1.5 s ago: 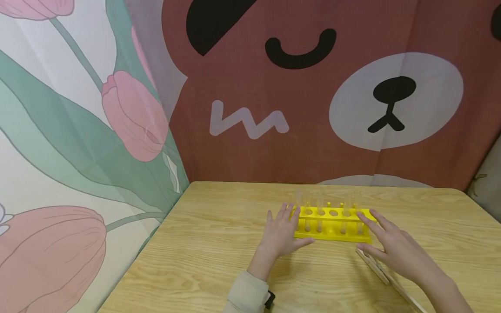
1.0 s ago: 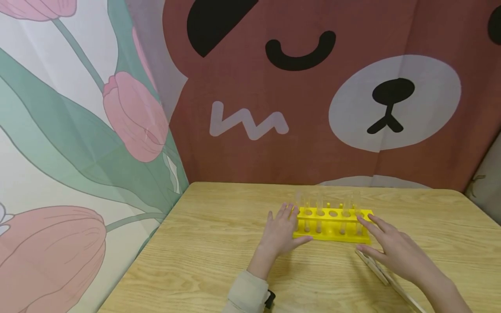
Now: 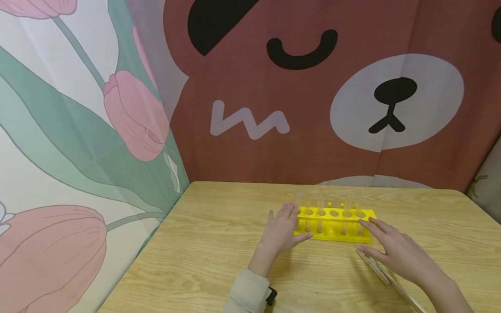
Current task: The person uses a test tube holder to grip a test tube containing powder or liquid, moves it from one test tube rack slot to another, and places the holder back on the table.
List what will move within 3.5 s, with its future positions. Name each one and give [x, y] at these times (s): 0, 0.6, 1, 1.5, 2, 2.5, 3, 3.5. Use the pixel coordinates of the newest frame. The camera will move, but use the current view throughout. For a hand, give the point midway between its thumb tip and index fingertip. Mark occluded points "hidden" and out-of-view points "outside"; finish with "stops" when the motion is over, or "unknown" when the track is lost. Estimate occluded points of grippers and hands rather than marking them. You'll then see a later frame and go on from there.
right hand: [360, 236] [360, 237] [360, 239] [360, 240] [361, 242] [361, 243] [360, 244] [365, 252]

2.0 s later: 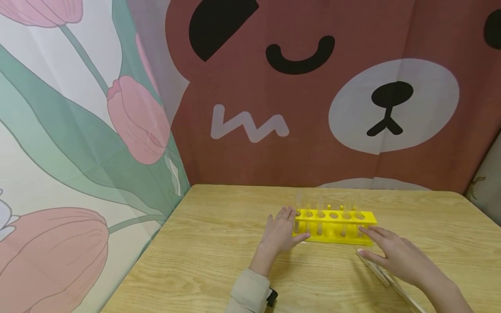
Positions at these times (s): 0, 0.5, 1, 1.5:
right hand: [360, 242] [359, 244] [359, 245] [364, 253]

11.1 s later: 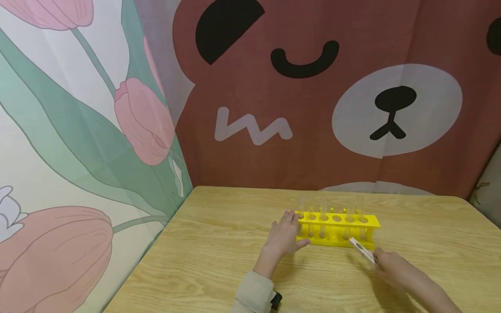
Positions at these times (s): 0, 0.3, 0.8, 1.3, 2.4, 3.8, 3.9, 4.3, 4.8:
wooden test tube holder: [371, 257] [370, 254] [369, 251] [367, 251] [362, 248] [358, 242] stops
right hand: [377, 266] [374, 263] [369, 260] [366, 258] [363, 257] [360, 250] stops

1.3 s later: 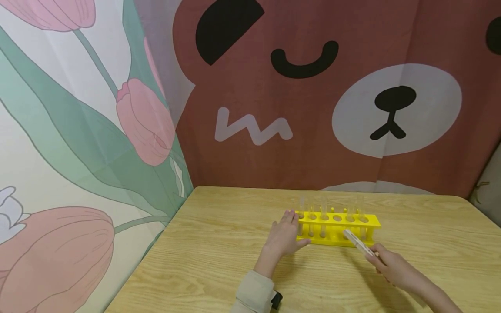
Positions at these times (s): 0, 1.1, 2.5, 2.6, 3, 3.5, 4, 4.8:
wooden test tube holder: [367, 250] [363, 247] [359, 242] [359, 242] [358, 240] [357, 240] stops
right hand: [366, 257] [364, 256] [360, 250] stops

